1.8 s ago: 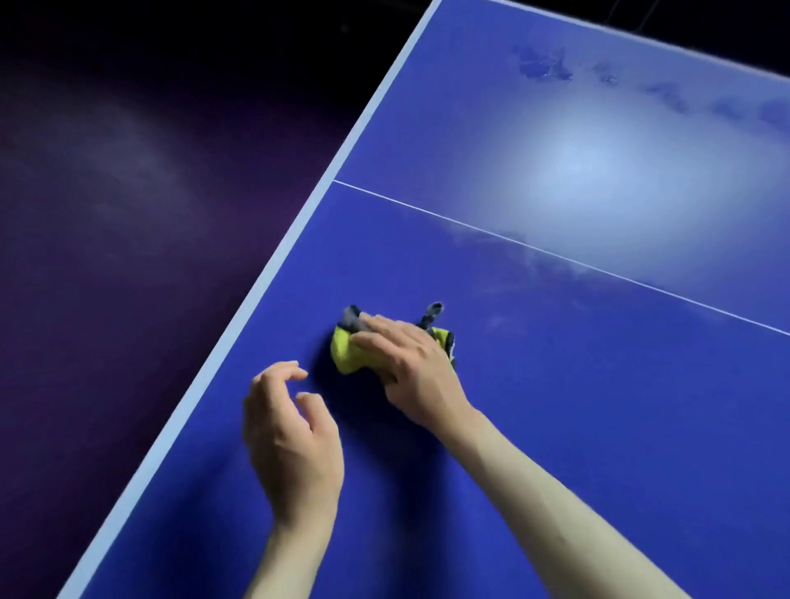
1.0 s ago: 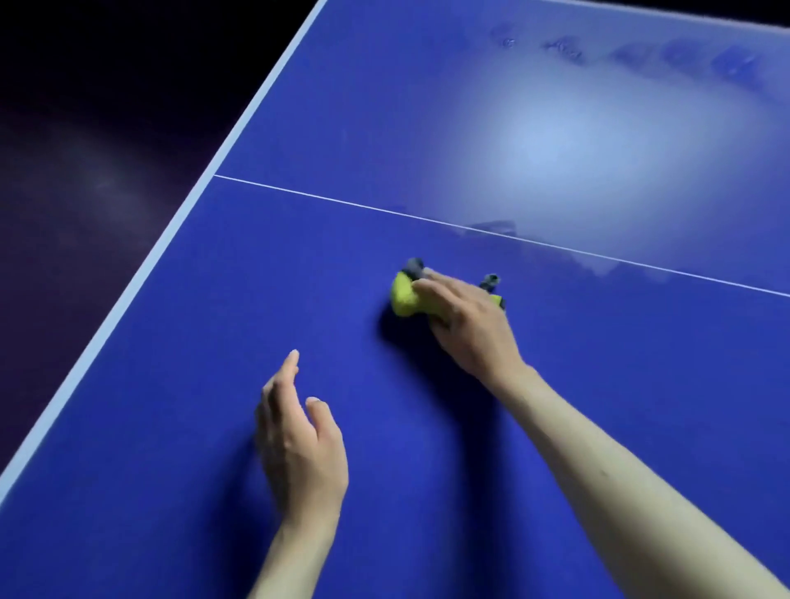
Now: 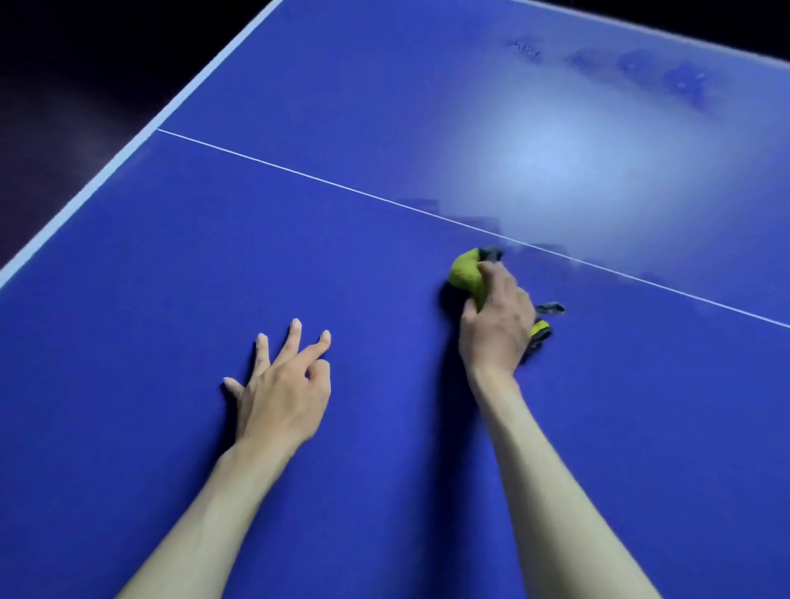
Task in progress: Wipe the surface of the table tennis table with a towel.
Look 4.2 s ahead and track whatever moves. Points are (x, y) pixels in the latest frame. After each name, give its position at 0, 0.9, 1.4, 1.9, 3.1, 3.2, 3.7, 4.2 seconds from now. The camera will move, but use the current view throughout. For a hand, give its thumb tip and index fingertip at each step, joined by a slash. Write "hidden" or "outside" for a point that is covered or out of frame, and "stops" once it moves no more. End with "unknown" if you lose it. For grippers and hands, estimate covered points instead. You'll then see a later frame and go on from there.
yellow-green and gray towel: (496, 300) (438, 418) (658, 337) (724, 356) (733, 496) (783, 420) (787, 549) outside
left hand: (306, 361)/(326, 329) (383, 464)/(377, 418) (454, 512)/(455, 458) (462, 504)/(467, 470) (680, 485)/(673, 431) (692, 483)/(681, 431) (681, 496)/(681, 441) (683, 495)/(676, 445)
right hand: (473, 310)/(484, 272) (443, 449)/(409, 410) (633, 356)/(635, 315) (712, 384)/(709, 335) (750, 532)/(710, 490) outside/(768, 408) outside/(763, 551) outside

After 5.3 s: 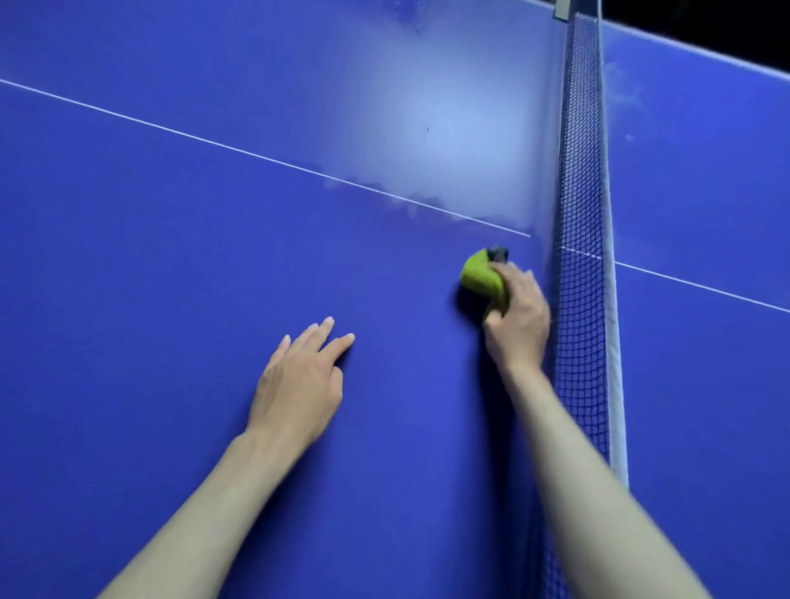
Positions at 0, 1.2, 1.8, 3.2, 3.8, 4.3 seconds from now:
yellow-green and gray towel: (500, 289) outside outside (401, 495) outside outside
left hand: (321, 360)/(345, 322) outside outside outside outside outside/(78, 594)
right hand: (500, 316)/(494, 269) outside outside (380, 519)/(386, 466) outside outside

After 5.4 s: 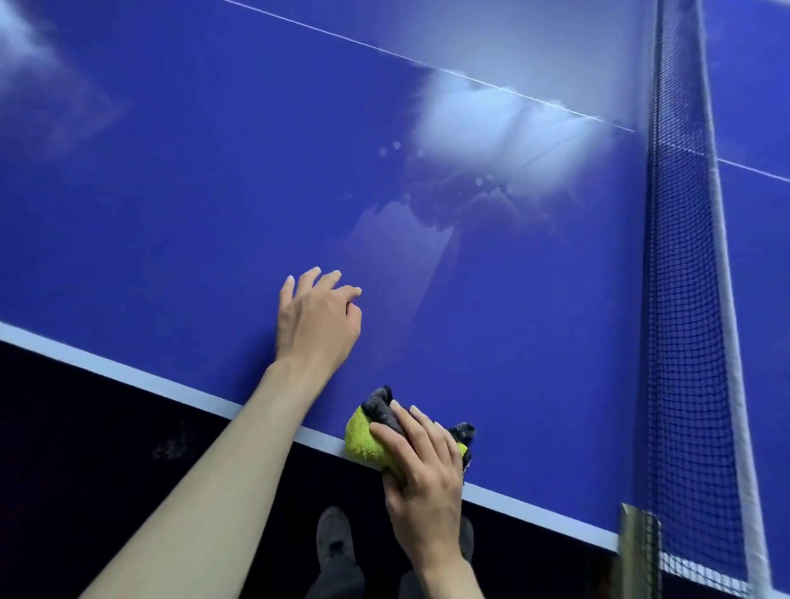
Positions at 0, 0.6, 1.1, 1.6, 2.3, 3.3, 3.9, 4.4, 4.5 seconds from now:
yellow-green and gray towel: (402, 438) (477, 220) (357, 413) (432, 261) (325, 363) (379, 204) (211, 415) (326, 265) (341, 224)
left hand: (348, 301)/(354, 284) (290, 309)/(319, 250) (293, 295)/(322, 256) (262, 317)/(288, 262) (267, 314)/(290, 264) (231, 323)/(259, 261) (131, 301)/(171, 253) (134, 258)/(169, 223) (132, 261)/(170, 222)
right hand: (394, 470)/(375, 427) (461, 228)/(467, 198) (349, 442)/(325, 405) (422, 285)/(419, 246) (311, 391)/(297, 349) (365, 219)/(363, 189) (199, 448)/(177, 405) (316, 276)/(321, 238) (332, 230)/(337, 199)

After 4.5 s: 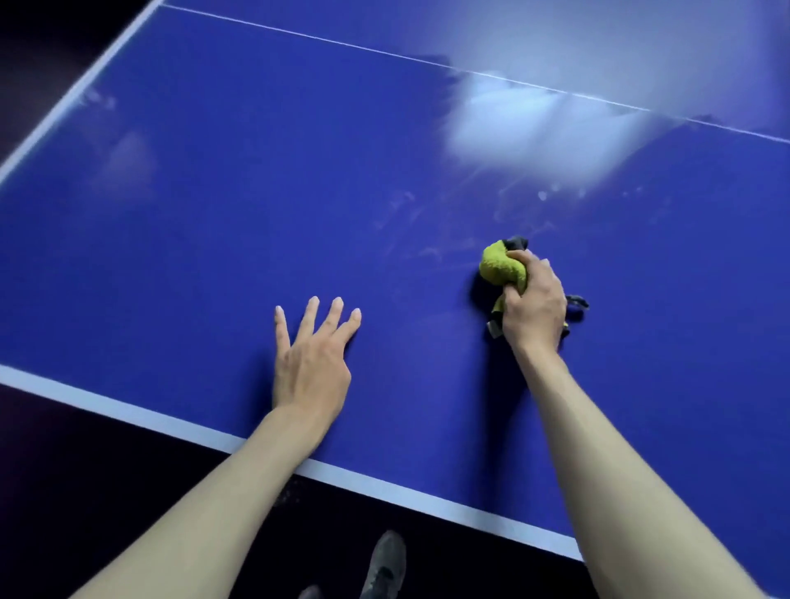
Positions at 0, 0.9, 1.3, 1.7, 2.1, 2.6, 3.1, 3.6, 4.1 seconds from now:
yellow-green and gray towel: (522, 287) (354, 490) (427, 335) (379, 302) (254, 451) (360, 289) (327, 243) (189, 415) (378, 317)
left hand: (321, 349)/(351, 302) (223, 390)/(260, 334) (215, 364)/(254, 307) (211, 362)/(254, 304) (154, 379)/(200, 327) (129, 335)/(169, 279) (125, 331)/(172, 278) (106, 356)/(146, 301) (176, 297)/(219, 255)
right hand: (513, 293)/(512, 258) (343, 513)/(337, 456) (415, 342)/(417, 304) (364, 318)/(365, 279) (240, 476)/(236, 423) (349, 297)/(353, 260) (314, 252)/(315, 222) (184, 440)/(167, 391) (365, 322)/(380, 286)

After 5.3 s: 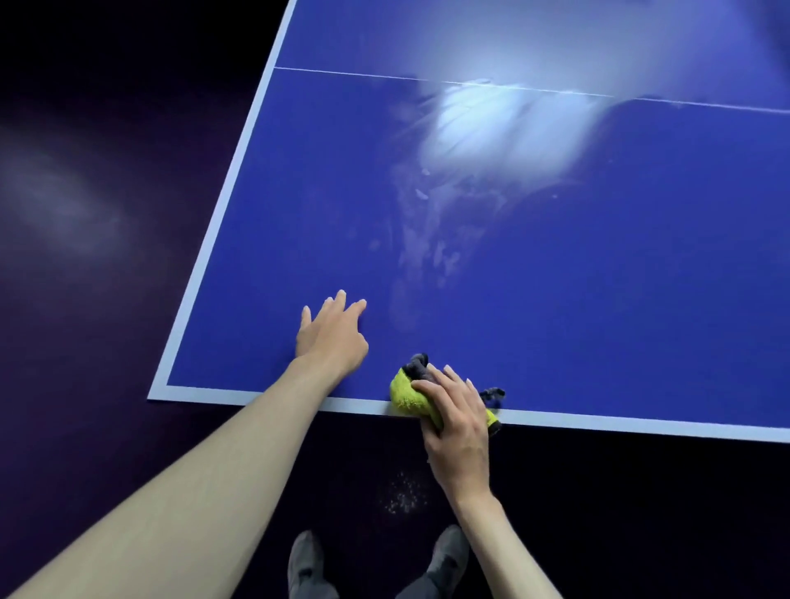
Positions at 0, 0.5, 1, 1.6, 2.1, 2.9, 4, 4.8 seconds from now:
yellow-green and gray towel: (438, 398) (462, 239) (386, 320) (403, 284) (372, 215) (309, 277) (209, 354) (243, 346)
left hand: (343, 334)/(357, 295) (309, 341)/(335, 290) (305, 334)/(330, 292) (237, 325)/(263, 271) (226, 324)/(263, 269) (193, 282)/(186, 271) (135, 314)/(161, 299) (144, 347)/(161, 329)
right hand: (428, 422)/(416, 384) (451, 248)/(447, 223) (377, 343)/(363, 312) (394, 296)/(391, 267) (365, 229)/(358, 202) (306, 290)/(291, 260) (205, 380)/(178, 351) (241, 373)/(225, 337)

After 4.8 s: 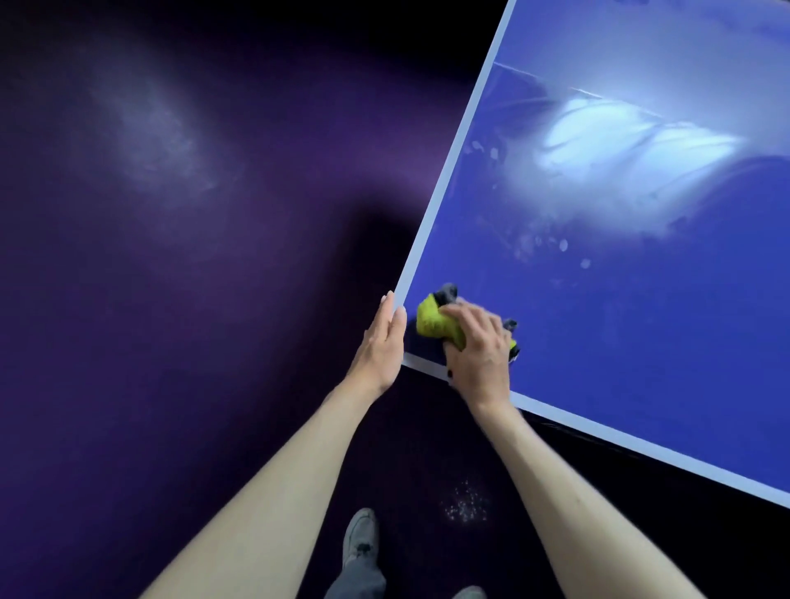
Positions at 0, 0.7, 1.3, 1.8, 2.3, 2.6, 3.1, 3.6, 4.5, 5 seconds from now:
yellow-green and gray towel: (460, 327) (523, 448) (537, 413) (381, 158) (430, 52) outside outside outside outside (516, 76)
left hand: (402, 306)/(391, 290) (418, 415)/(425, 388) (397, 409)/(420, 378) (257, 120)/(285, 119) outside/(353, 3) outside outside outside outside outside/(561, 1)
right hand: (449, 352)/(446, 314) (514, 470)/(511, 412) (522, 430)/(536, 365) (377, 176)/(379, 113) (424, 61)/(438, 23) outside outside outside outside (514, 79)/(536, 80)

